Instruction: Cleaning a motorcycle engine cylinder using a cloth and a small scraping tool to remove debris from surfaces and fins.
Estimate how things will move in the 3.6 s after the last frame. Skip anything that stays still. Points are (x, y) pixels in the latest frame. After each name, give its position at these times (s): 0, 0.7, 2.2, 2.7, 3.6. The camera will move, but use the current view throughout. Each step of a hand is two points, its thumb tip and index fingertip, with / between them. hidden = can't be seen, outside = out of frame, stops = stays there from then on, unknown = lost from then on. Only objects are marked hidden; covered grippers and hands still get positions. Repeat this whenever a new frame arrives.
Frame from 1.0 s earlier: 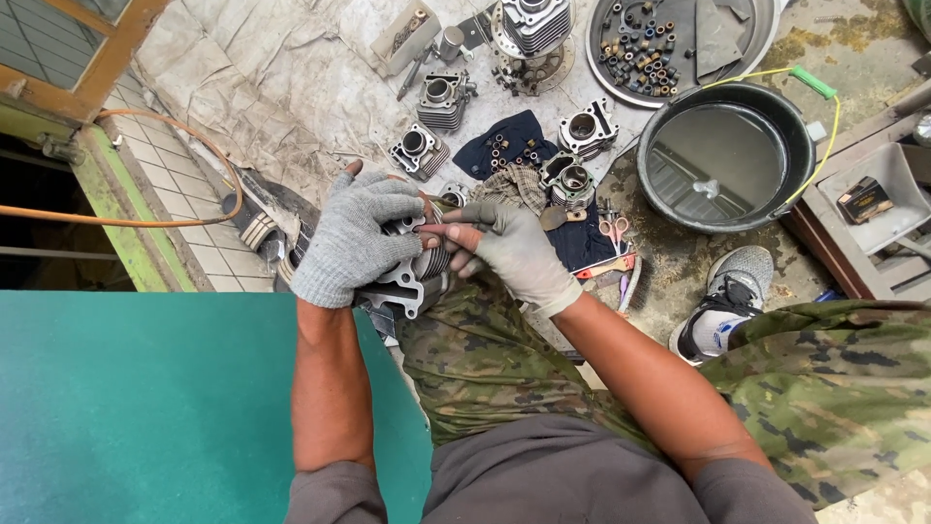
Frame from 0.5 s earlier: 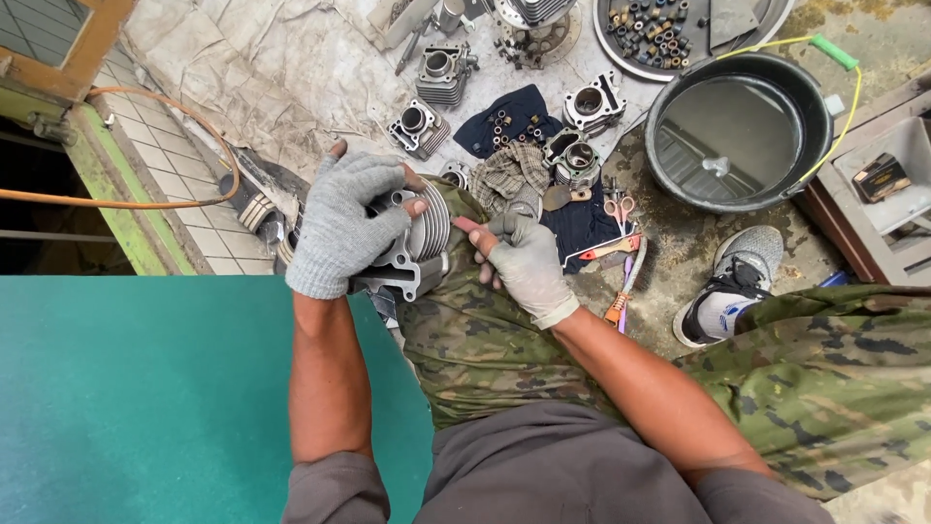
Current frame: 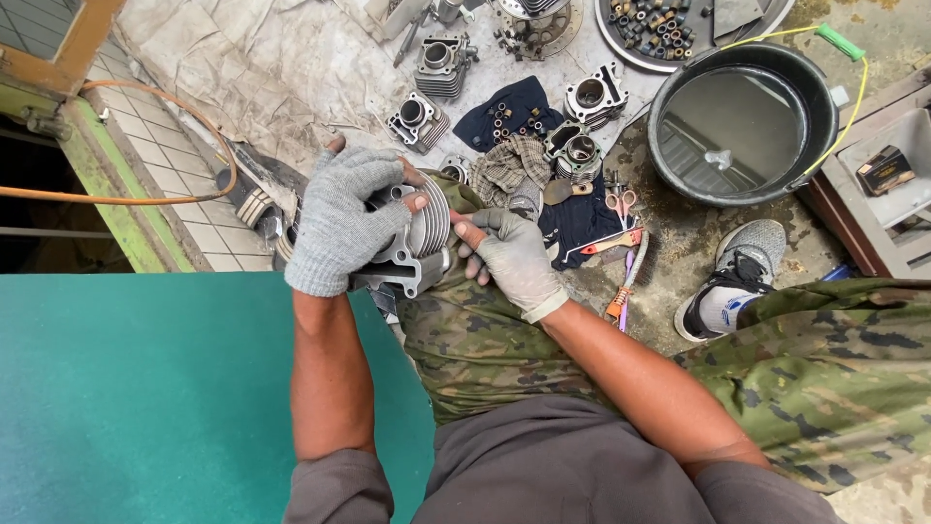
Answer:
left hand: (427, 202)/(419, 181) (427, 201)/(421, 182) (427, 199)/(421, 182) (429, 198)/(421, 183) (438, 205)/(392, 169)

